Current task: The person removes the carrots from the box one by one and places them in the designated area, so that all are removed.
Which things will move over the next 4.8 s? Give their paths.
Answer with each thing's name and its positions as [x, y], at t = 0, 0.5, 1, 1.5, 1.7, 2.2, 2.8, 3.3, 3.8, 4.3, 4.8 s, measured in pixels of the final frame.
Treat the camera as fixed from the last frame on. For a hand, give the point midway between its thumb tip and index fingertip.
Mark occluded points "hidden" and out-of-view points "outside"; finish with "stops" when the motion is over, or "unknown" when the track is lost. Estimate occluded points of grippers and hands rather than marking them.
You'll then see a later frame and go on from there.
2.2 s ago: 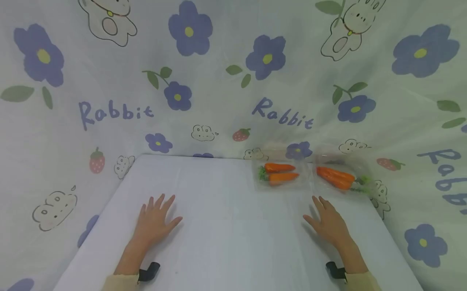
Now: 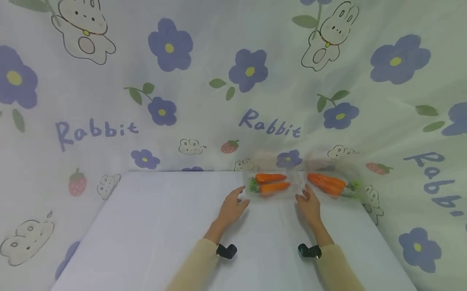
clear plastic clamshell box: [271, 181] [271, 181] [265, 182] [256, 187] [252, 190] [236, 199] [215, 214] [207, 217] [206, 219] [205, 221] [204, 223]
shorter orange carrot with green leaves: [269, 178] [269, 178] [265, 179] [256, 185] [251, 189] [236, 199] [215, 213] [209, 216] [208, 216] stops
longer orange carrot with green leaves: [273, 188] [273, 188] [267, 190] [258, 196] [252, 200] [237, 211] [216, 227] [208, 232] [207, 232] [206, 235] [205, 236]
left hand: [240, 193] [242, 188] [235, 188] [224, 195] [218, 199] [199, 211] [170, 227] [165, 232] [163, 234] [162, 236] [160, 240]
right hand: [296, 189] [291, 189] [284, 193] [273, 201] [268, 204] [253, 212] [231, 229] [224, 234] [223, 236] [223, 239] [222, 243]

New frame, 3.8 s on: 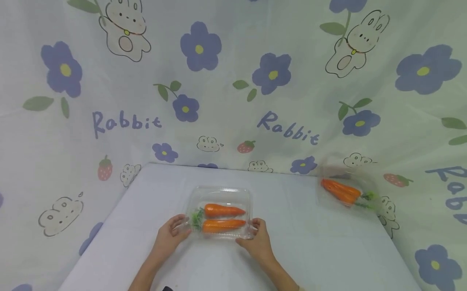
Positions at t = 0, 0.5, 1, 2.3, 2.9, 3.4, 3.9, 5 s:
right hand: [236, 232] [236, 234] [235, 238] [237, 241] [234, 243] [238, 245] [236, 232] [233, 227]

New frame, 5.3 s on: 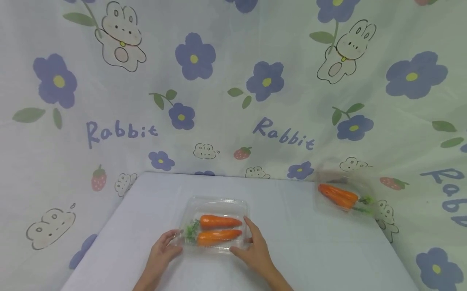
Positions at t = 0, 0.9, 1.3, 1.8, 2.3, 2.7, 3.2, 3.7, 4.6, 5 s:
left hand: [171, 240] [170, 240] [170, 242] [173, 240] [170, 239] [166, 233] [166, 219] [165, 202] [178, 184] [181, 183]
right hand: [229, 234] [229, 233] [230, 233] [229, 232] [229, 235] [231, 231] [236, 215] [239, 205] [239, 191] [239, 189]

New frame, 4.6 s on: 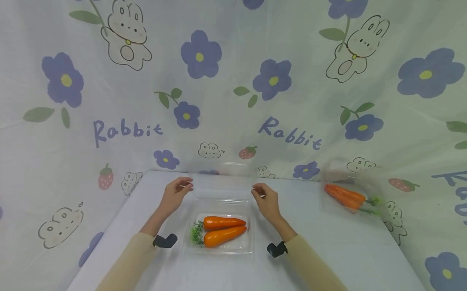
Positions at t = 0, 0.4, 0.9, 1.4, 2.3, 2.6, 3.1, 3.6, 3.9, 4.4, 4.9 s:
left hand: [183, 184] [186, 183] [186, 187] [187, 192] [187, 194] [186, 194] [184, 194] [199, 210] [205, 217] [210, 221] [213, 227]
right hand: [245, 191] [245, 189] [245, 189] [244, 192] [243, 194] [243, 193] [243, 208] [239, 223] [236, 225] stops

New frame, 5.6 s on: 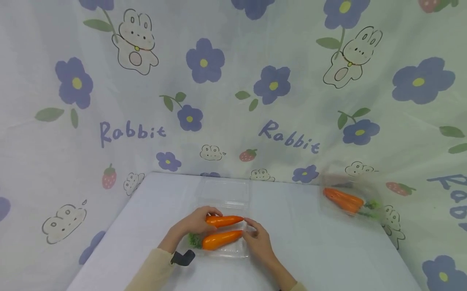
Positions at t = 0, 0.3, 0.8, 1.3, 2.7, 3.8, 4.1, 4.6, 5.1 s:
shorter orange carrot with green leaves: [221, 221] [220, 217] [213, 207] [196, 191] [170, 211] [176, 216] stops
left hand: [212, 226] [210, 222] [203, 211] [187, 196] [160, 215] [167, 219] stops

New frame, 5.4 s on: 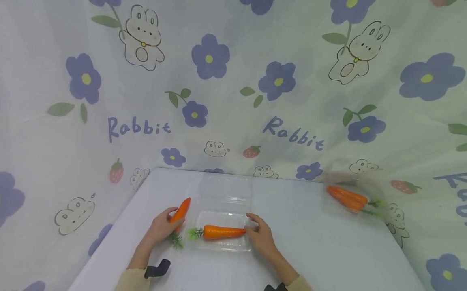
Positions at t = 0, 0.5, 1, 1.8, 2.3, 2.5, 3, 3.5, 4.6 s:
longer orange carrot with green leaves: [222, 232] [222, 232] [222, 232] [222, 232] [224, 233] [224, 233] [225, 233] [225, 224] [192, 200]
left hand: [171, 217] [170, 213] [186, 209] [213, 230] [214, 237] [214, 237] [214, 238] [214, 229] [183, 207]

